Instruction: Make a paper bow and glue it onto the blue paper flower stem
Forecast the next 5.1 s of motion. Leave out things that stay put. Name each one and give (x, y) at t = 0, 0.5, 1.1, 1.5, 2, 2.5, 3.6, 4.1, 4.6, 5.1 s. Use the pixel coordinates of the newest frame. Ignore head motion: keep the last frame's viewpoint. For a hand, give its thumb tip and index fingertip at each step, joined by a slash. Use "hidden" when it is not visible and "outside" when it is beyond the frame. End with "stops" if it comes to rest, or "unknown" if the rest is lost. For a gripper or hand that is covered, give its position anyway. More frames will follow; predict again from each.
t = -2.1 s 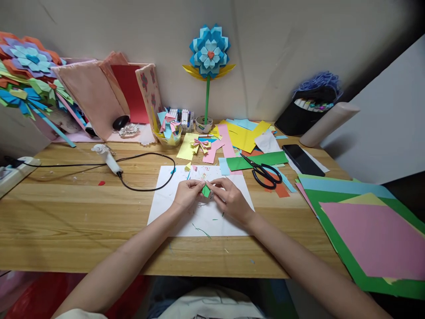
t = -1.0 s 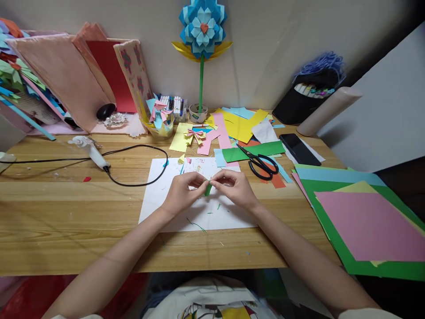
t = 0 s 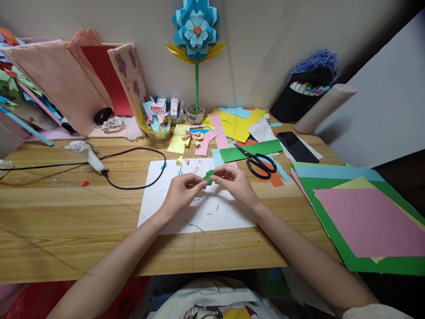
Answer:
right hand: (212, 178)/(213, 174) (216, 189)/(207, 191) (210, 185)/(208, 186) (209, 181)/(212, 182) (211, 180)/(214, 180) (212, 186)/(208, 187) (210, 182)/(214, 184) (211, 180)/(212, 180) stops

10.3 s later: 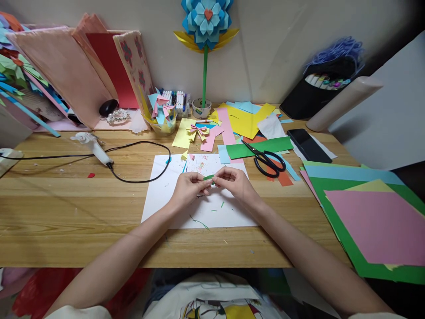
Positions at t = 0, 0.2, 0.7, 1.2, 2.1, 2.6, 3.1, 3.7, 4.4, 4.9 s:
small folded green paper piece: (209, 178) (209, 180) (209, 174) (210, 176) (55, 175) (70, 183) (71, 183) (74, 184) (70, 182) (67, 182)
white hot glue gun: (96, 148) (96, 148) (96, 148) (96, 148) (85, 153) (91, 160) (98, 177) (104, 176) (106, 176) (109, 177)
left hand: (217, 181)/(209, 187) (216, 180)/(209, 188) (216, 179)/(210, 180) (212, 179)/(207, 186) (48, 181)/(55, 180) (59, 185)/(68, 187) (60, 187)/(69, 189) (65, 186)/(73, 188) (62, 186)/(70, 188) (59, 186)/(68, 188)
right hand: (213, 180)/(214, 180) (213, 182)/(216, 182) (214, 176)/(216, 179) (219, 175)/(216, 177) (101, 164)/(111, 154) (95, 174)/(101, 174) (108, 191)/(110, 191) (109, 191)/(113, 192) stops

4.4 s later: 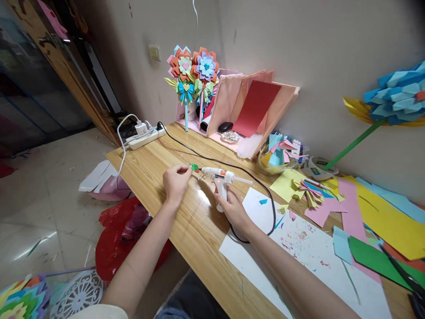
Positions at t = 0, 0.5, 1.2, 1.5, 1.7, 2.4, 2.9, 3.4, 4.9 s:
small folded green paper piece: (195, 167) (194, 166) (211, 170) (257, 186) (301, 200) (292, 209) stops
white hot glue gun: (219, 179) (218, 180) (214, 157) stops
left hand: (191, 167)/(191, 170) (190, 166)/(190, 169) (209, 171)/(208, 173) (256, 184)/(251, 187) (299, 197)/(289, 198) (299, 209)/(287, 210) (297, 209)/(287, 210) (299, 207)/(287, 209) (299, 216)/(286, 213)
right hand: (217, 193)/(215, 195) (216, 194)/(214, 195) (215, 167)/(216, 165) (269, 188)/(260, 189) (312, 205)/(299, 201) (296, 212)/(290, 213) (295, 214)/(290, 214) (296, 212)/(291, 214) (293, 213)/(292, 217)

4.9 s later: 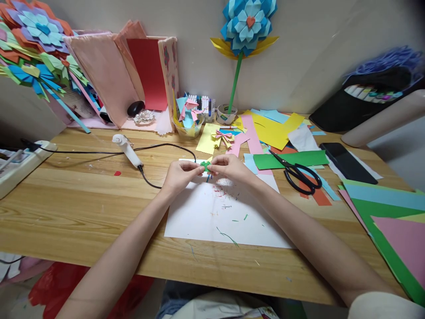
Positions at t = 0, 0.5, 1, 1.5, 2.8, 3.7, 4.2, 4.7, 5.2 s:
small folded green paper piece: (206, 166) (206, 165) (203, 165) (204, 164) (202, 164) (214, 178) (216, 181) (215, 179) (209, 174)
left hand: (208, 168)/(204, 171) (209, 169)/(204, 172) (207, 167)/(202, 172) (205, 166)/(202, 171) (203, 167)/(201, 171) (212, 179)/(208, 183) (215, 181)/(210, 186) (215, 180)/(209, 186) (209, 174)/(205, 181)
right hand: (207, 168)/(209, 171) (208, 171)/(210, 174) (206, 171)/(206, 171) (204, 170)/(207, 173) (211, 168)/(204, 158) (228, 145)/(228, 145) (225, 148)/(222, 149) (217, 136)/(214, 141) (184, 106)/(182, 110)

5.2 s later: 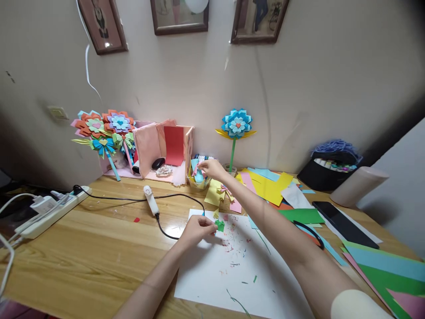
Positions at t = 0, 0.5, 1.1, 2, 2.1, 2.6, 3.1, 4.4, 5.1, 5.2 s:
small folded green paper piece: (220, 226) (208, 209) (210, 214) (210, 217) (210, 217) (210, 216) (214, 218) (217, 220) (254, 223) (252, 223)
black scissors: (305, 231) (305, 231) (305, 231) (305, 231) (305, 231) (305, 231) (305, 231) (305, 231) (295, 226) (303, 224)
left hand: (220, 226)/(216, 232) (209, 211)/(207, 216) (210, 217)/(209, 220) (213, 219)/(209, 221) (213, 220)/(209, 221) (213, 218)/(208, 219) (215, 222)/(216, 225) (219, 221)/(217, 220) (256, 221)/(251, 222) (255, 222)/(250, 222)
right hand: (201, 169)/(199, 171) (211, 208)/(212, 211) (212, 218)/(213, 221) (208, 216)/(210, 219) (209, 215)/(209, 220) (221, 198)/(216, 201) (217, 214)/(212, 211) (221, 215)/(218, 218) (297, 234)/(300, 231) (294, 227)/(299, 231)

